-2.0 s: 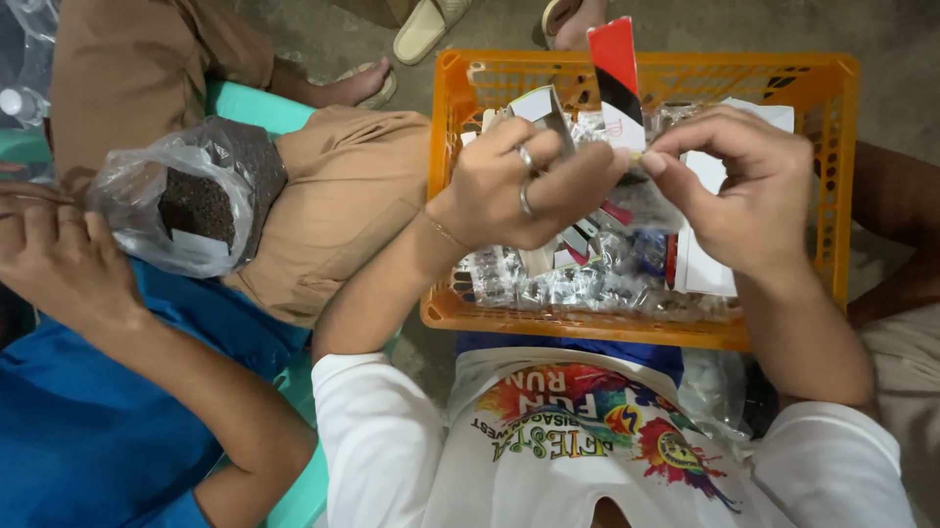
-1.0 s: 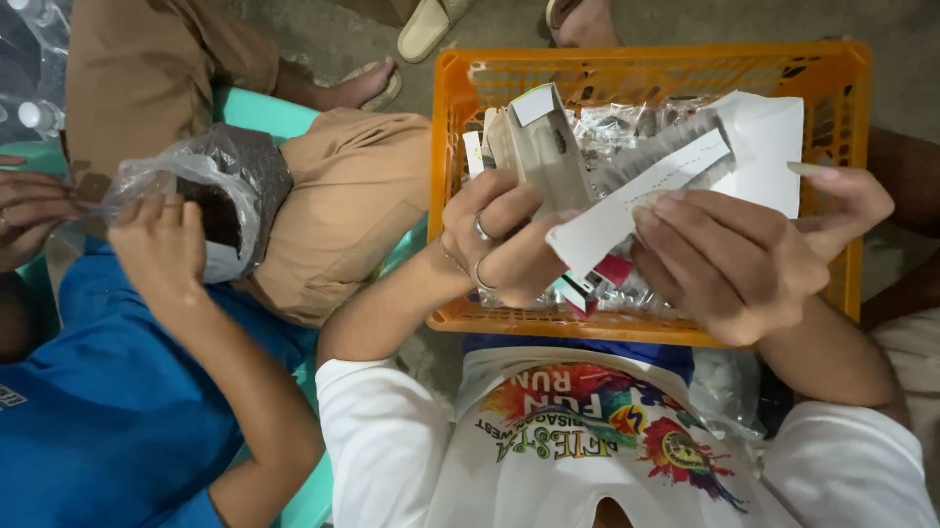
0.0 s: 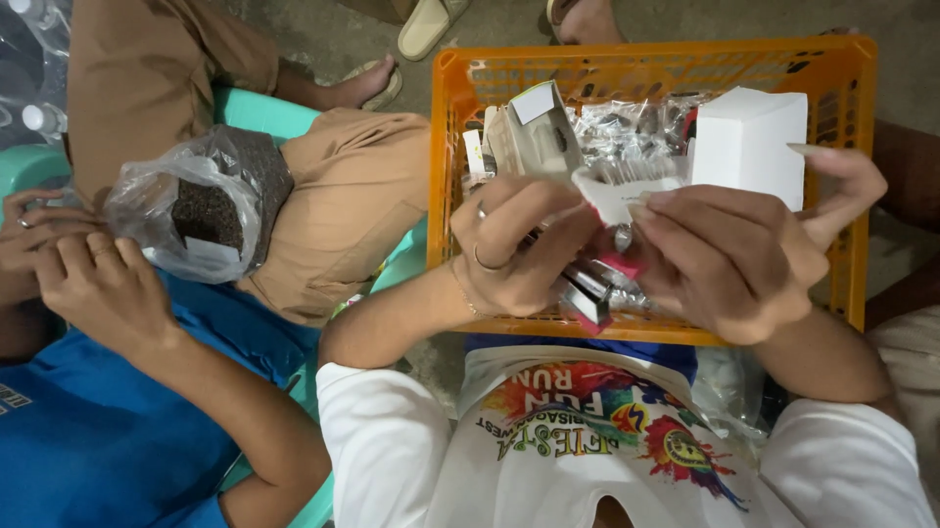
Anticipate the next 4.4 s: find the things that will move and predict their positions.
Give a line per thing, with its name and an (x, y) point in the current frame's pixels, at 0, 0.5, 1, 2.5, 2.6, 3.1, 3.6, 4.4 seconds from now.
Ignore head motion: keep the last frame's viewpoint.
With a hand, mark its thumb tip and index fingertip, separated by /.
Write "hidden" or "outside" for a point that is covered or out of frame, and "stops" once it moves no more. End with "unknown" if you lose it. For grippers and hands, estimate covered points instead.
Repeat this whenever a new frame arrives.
pink and metal stapler: (587, 283) (584, 276) (591, 282) (584, 258) (589, 255) (592, 249) (586, 241) (590, 239)
red, black and white cardboard strip: (629, 198) (623, 184) (618, 140) (636, 155) (653, 146) (679, 101) (689, 103) (663, 107)
strip of clear sachets with dark filling: (634, 166) (625, 162) (597, 196) (582, 129) (562, 143) (549, 151) (555, 136) (564, 134)
left hand: (607, 223)/(593, 211) (596, 195)/(587, 197) (595, 180)/(556, 197) (481, 202)/(511, 168) (579, 168)/(554, 186) (579, 175)/(581, 176) (580, 167)/(575, 160) (589, 156)/(586, 163)
right hand: (643, 218)/(642, 218) (643, 211)/(634, 212) (638, 194)/(651, 201) (611, 171)/(620, 163) (602, 189)/(622, 185) (623, 161)/(641, 170) (627, 149)/(640, 162) (612, 162)/(635, 154)

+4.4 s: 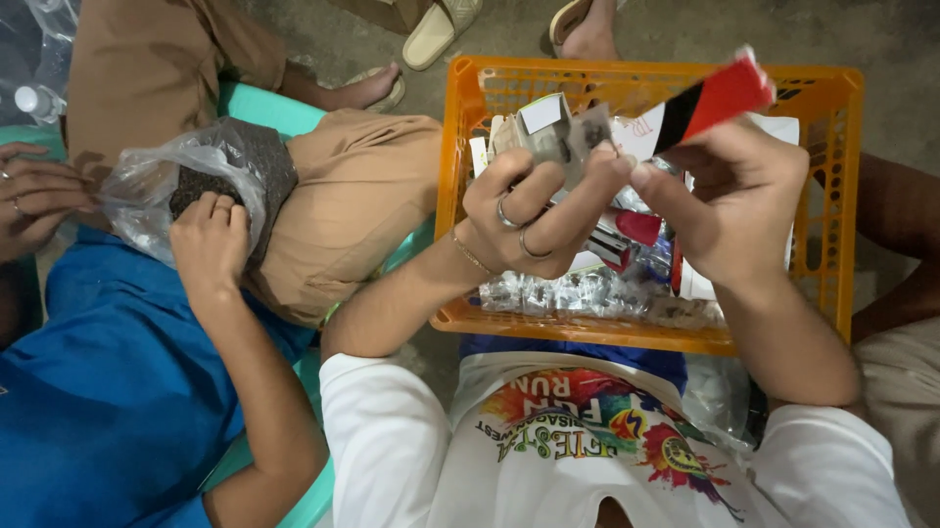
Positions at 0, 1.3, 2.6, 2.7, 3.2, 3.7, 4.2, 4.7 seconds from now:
pink and metal stapler: (614, 235) (566, 148) (548, 126) (552, 128) (549, 134) (552, 134) (561, 135) (566, 135)
red, black and white cardboard strip: (687, 113) (684, 100) (684, 60) (693, 61) (675, 67) (675, 81) (669, 90) (667, 95)
strip of clear sachets with dark filling: (590, 135) (615, 169) (628, 165) (632, 165) (623, 171) (621, 172) (613, 179) (611, 181)
left hand: (616, 156)/(615, 161) (622, 171)/(604, 125) (586, 171)/(586, 77) (578, 166)/(577, 81) (577, 173)/(574, 99) (579, 171)/(575, 96) (606, 145)/(560, 165) (601, 150)/(564, 165)
right hand: (633, 165)/(653, 159) (640, 156)/(642, 165) (678, 129)/(681, 127) (682, 127)/(684, 126) (664, 138)/(669, 133) (660, 150)/(666, 142) (665, 158)/(661, 146) (652, 156)/(656, 152)

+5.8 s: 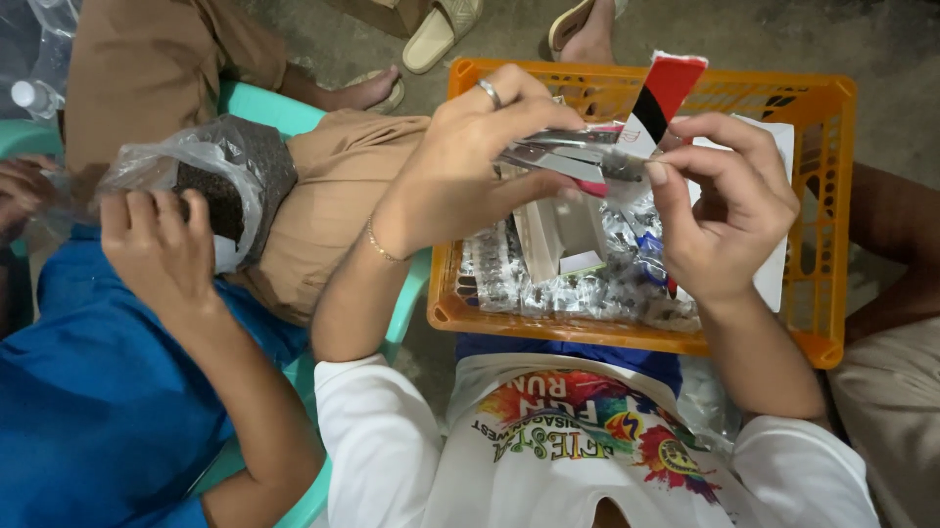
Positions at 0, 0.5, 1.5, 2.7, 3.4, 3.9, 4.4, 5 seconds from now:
pink and metal stapler: (566, 157) (574, 166) (598, 152) (588, 97) (525, 143) (533, 167) (563, 203) hidden
red, black and white cardboard strip: (654, 113) (647, 116) (663, 108) (740, 107) hidden hidden hidden hidden
strip of clear sachets with dark filling: (626, 173) (628, 178) (630, 191) (655, 179) (580, 202) (594, 215) (610, 227) (600, 239)
left hand: (579, 187)/(581, 124) (594, 191)/(596, 143) (623, 173)/(616, 128) (570, 134)/(615, 107) (575, 144)/(550, 167) (568, 163)/(543, 176) (578, 206)/(541, 198) unknown
right hand: (660, 159)/(660, 156) (651, 159)/(652, 158) (638, 179)/(656, 111) (704, 146)/(714, 136) (594, 217)/(586, 194) (611, 199)/(617, 203) (628, 196)/(633, 197) (610, 219)/(615, 208)

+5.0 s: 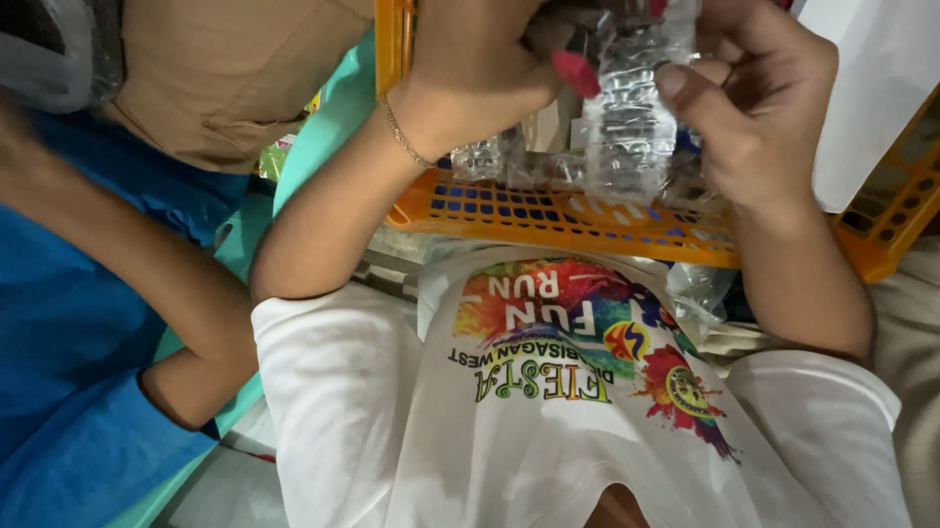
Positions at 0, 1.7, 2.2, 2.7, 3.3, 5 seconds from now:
pink and metal stapler: hidden (603, 62) (583, 38) (576, 33) (602, 61) (617, 40)
strip of clear sachets with dark filling: (637, 103) (642, 113) (642, 95) (641, 91) (653, 115) (639, 118)
right hand: (663, 67)/(675, 46) (677, 57)/(687, 56) (669, 89)/(682, 45) (670, 92)/(674, 22) (671, 45)/(671, 26) (657, 67)/(673, 27)

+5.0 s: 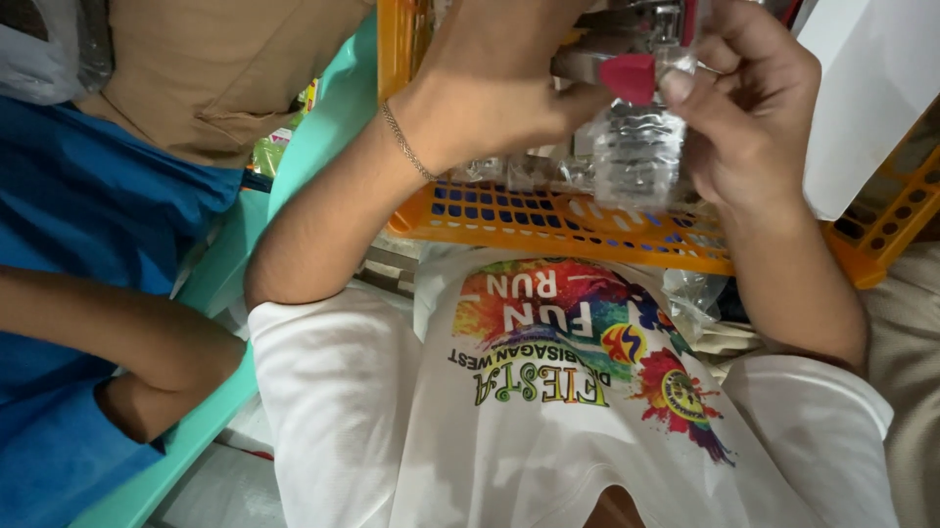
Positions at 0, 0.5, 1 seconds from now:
pink and metal stapler: (624, 51) (628, 42) (632, 32)
right hand: (662, 78)/(680, 39) (643, 110)/outside (662, 78)/outside

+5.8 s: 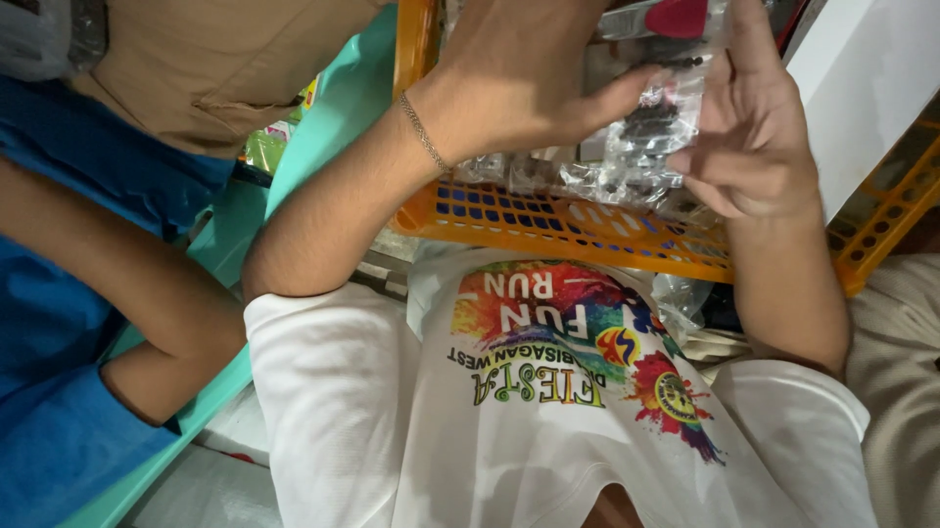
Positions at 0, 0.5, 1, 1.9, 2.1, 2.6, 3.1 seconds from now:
pink and metal stapler: hidden hidden (657, 15) (656, 12) (664, 20) (684, 41) (668, 54)
strip of clear sachets with dark filling: (661, 103) (663, 98) (669, 93) (670, 91) (679, 88) (673, 100) (680, 116)
right hand: (669, 150)/outside (664, 124)/outside (661, 161)/outside (671, 160)/outside (681, 135)/outside (690, 122)/outside (685, 174)/outside

